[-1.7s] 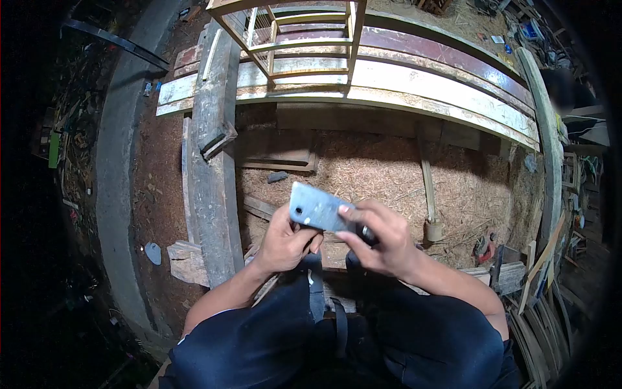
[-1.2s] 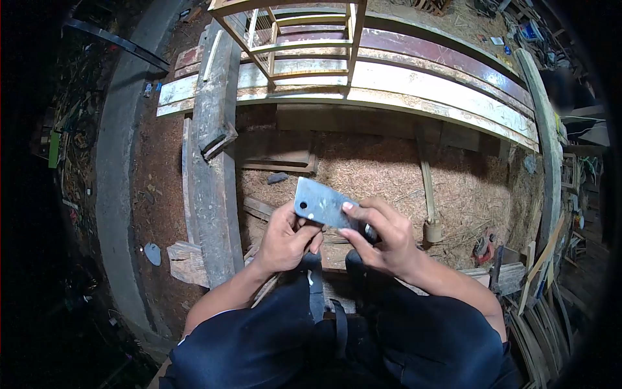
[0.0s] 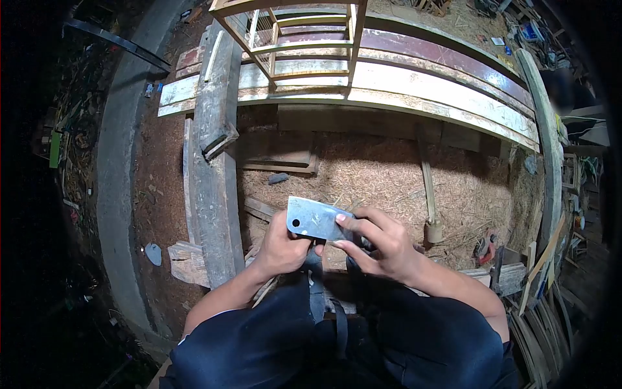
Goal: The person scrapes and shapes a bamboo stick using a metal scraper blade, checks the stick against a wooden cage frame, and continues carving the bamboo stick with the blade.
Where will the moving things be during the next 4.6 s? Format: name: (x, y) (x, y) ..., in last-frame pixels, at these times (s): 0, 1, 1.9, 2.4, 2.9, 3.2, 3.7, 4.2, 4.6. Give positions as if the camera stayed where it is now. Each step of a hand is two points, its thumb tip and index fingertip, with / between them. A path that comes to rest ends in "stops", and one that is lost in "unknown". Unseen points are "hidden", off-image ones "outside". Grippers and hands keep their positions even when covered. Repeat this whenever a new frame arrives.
metal scraper blade: (327, 221) (333, 203) (332, 205) (328, 214) (327, 212) (337, 200) (328, 213) (374, 185) (387, 184)
thin bamboo stick: (301, 238) (310, 219) (310, 222) (304, 232) (304, 230) (319, 219) (307, 228) (339, 216) (343, 215)
left hand: (315, 227)/(325, 220) (318, 226)/(329, 228) (321, 227)/(326, 234) (321, 225)/(327, 232) (317, 226)/(324, 235) (320, 224)/(325, 231) (321, 225)/(330, 230) (334, 220)/(342, 226) (339, 227)/(342, 227)
right hand: (342, 242)/(343, 219) (345, 231)/(349, 205) (345, 236)/(347, 212) (343, 234)/(348, 210) (344, 234)/(346, 211) (347, 227)/(352, 202) (344, 235)/(347, 213) (357, 205)/(358, 192) (362, 194)/(364, 204)

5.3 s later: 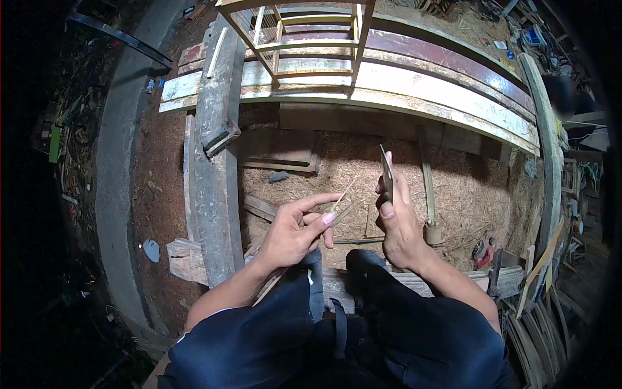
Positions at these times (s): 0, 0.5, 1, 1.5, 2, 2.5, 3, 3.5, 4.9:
metal scraper blade: (387, 177) (348, 200) (346, 201) (344, 200) (336, 212) (338, 210) (345, 197) (345, 201) (363, 184)
thin bamboo stick: (335, 204) (327, 211) (324, 213) (322, 212) (316, 225) (316, 224) (323, 210) (321, 211) (327, 206)
left hand: (333, 216)/(341, 196) (328, 214)/(335, 192) (324, 219)/(334, 213) (322, 217)/(331, 213) (321, 217)/(330, 216) (319, 217)/(328, 216) (323, 215)/(332, 212) (319, 209)/(331, 207) (320, 211)/(332, 195)
right hand: (380, 206)/(390, 159) (356, 222)/(354, 196) (351, 227)/(348, 199) (351, 223)/(350, 196) (350, 226)/(347, 200) (349, 230)/(345, 206) (351, 228)/(348, 203) (352, 224)/(351, 198) (367, 206)/(371, 180)

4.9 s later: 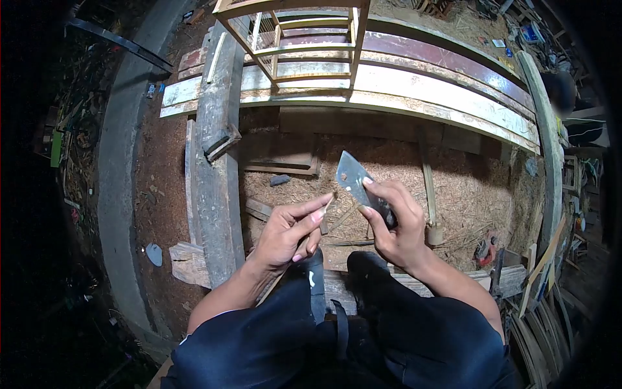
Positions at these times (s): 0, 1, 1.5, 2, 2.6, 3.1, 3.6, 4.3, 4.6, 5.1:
metal scraper blade: (361, 187) (337, 213) (333, 219) (337, 213) (334, 217) (337, 209) (345, 198) (345, 198) (336, 213) (336, 213)
thin bamboo stick: (326, 208) (314, 225) (334, 188) (334, 184) (336, 189) (336, 183) (317, 206) (318, 206) (334, 184) (330, 184)
right hand: (365, 208)/(368, 182) (349, 233)/(344, 210) (350, 235)/(344, 210) (350, 233)/(346, 209) (348, 235)/(342, 212) (353, 230)/(347, 205) (351, 229)/(348, 205) (351, 228)/(348, 204) (352, 227)/(350, 203) (349, 234)/(344, 209)

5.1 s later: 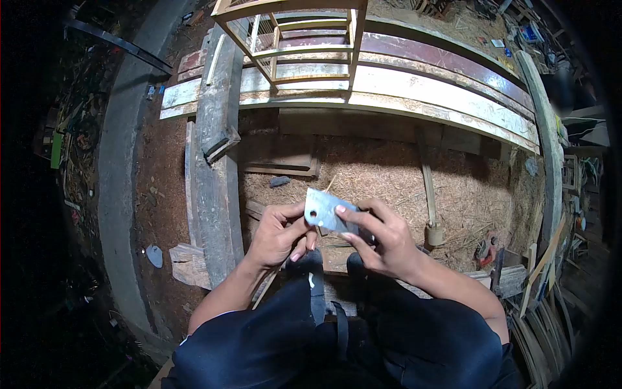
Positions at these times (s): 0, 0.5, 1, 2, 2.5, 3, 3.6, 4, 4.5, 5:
metal scraper blade: (334, 214) (341, 202) (336, 210) (375, 196) (344, 200) (341, 198) (333, 213) (344, 196) stops
thin bamboo stick: (328, 186) (315, 213) (334, 184) (320, 208) (321, 211) (321, 214) (333, 189) (322, 212) stops
right hand: (347, 235)/(342, 210) (351, 226)/(349, 199) (348, 231)/(343, 204) (384, 193)/(374, 187) (352, 223)/(357, 205) (346, 227)/(352, 205) (343, 233)/(348, 213) (349, 224)/(355, 203) stops

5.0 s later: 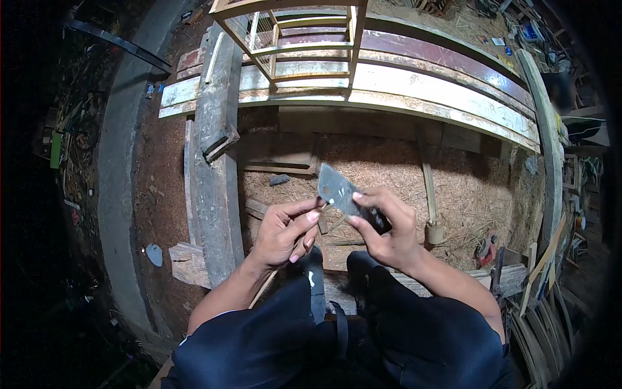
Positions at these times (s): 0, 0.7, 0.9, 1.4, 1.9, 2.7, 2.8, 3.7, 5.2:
metal scraper blade: (346, 195) (345, 194) (342, 197) (344, 198) (341, 200) (331, 218) (344, 195) (335, 209) (388, 184)
thin bamboo stick: (322, 208) (320, 206) (314, 210) (319, 210) (316, 213) (332, 191) (321, 207) (313, 221) (344, 217)
left hand: (309, 214)/(326, 206) (309, 210)/(326, 197) (309, 210)/(327, 202) (310, 214)/(325, 209) (308, 212)/(325, 203) (312, 214)/(324, 221) (313, 211)/(328, 215) (314, 217)/(325, 222) (338, 225)/(350, 218)
right hand: (350, 221)/(358, 201) (350, 220)/(358, 200) (347, 225)/(354, 204) (352, 224)/(358, 207) (351, 221)/(359, 202) (344, 237)/(348, 218) (351, 224)/(356, 205) (348, 235)/(352, 217) (370, 187)/(369, 194)

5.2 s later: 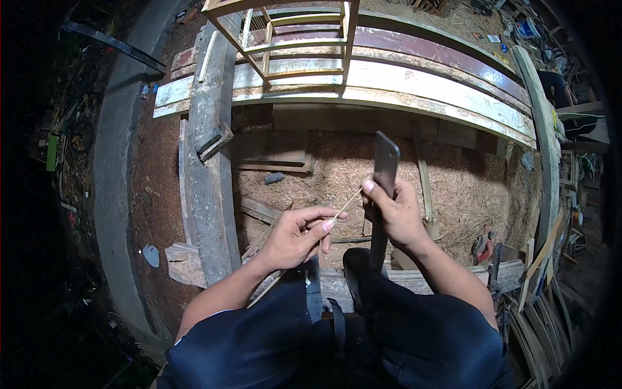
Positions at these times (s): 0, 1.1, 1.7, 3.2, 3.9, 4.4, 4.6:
metal scraper blade: (383, 180) (365, 174) (332, 206) (325, 216) (327, 201) (357, 172) (360, 158)
thin bamboo stick: (338, 214) (323, 200) (332, 178) (322, 186) (333, 180) (322, 204) (322, 201)
left hand: (332, 222)/(345, 215) (316, 209)/(327, 190) (308, 210)/(321, 195) (304, 210)/(317, 192) (310, 220)/(319, 216) (311, 216)/(325, 197) (310, 213)/(325, 194)
right hand: (365, 183)/(363, 190) (382, 192)/(370, 157) (346, 219)/(341, 185) (341, 226)/(334, 192) (339, 223)/(331, 189) (356, 198)/(357, 161) (362, 180)/(369, 144)

